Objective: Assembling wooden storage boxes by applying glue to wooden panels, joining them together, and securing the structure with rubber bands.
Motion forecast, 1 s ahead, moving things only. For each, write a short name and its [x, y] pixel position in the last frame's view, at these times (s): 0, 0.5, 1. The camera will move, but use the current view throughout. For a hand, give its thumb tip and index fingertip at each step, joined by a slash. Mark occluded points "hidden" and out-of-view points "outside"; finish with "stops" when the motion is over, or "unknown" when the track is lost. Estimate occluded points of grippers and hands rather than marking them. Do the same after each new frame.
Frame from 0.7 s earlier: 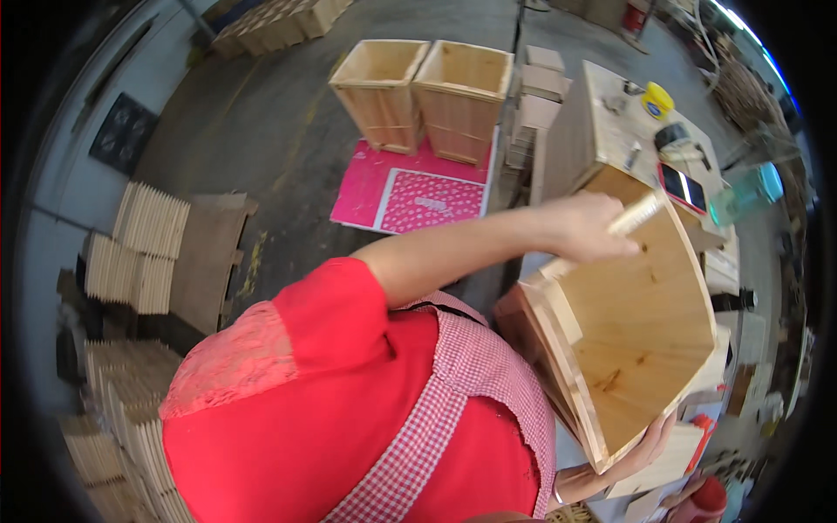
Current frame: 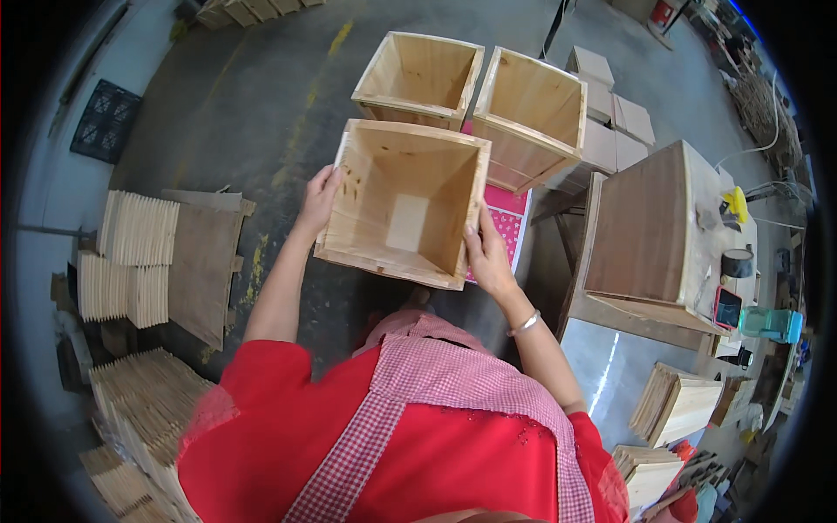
open wooden storage box: [404, 203] [384, 176] [400, 181]
left hand: [341, 172]/[348, 170] [322, 143]/[326, 150] [423, 311]/[421, 305]
right hand: [471, 230]/[485, 197] [459, 232]/[460, 230] [603, 459]/[617, 470]

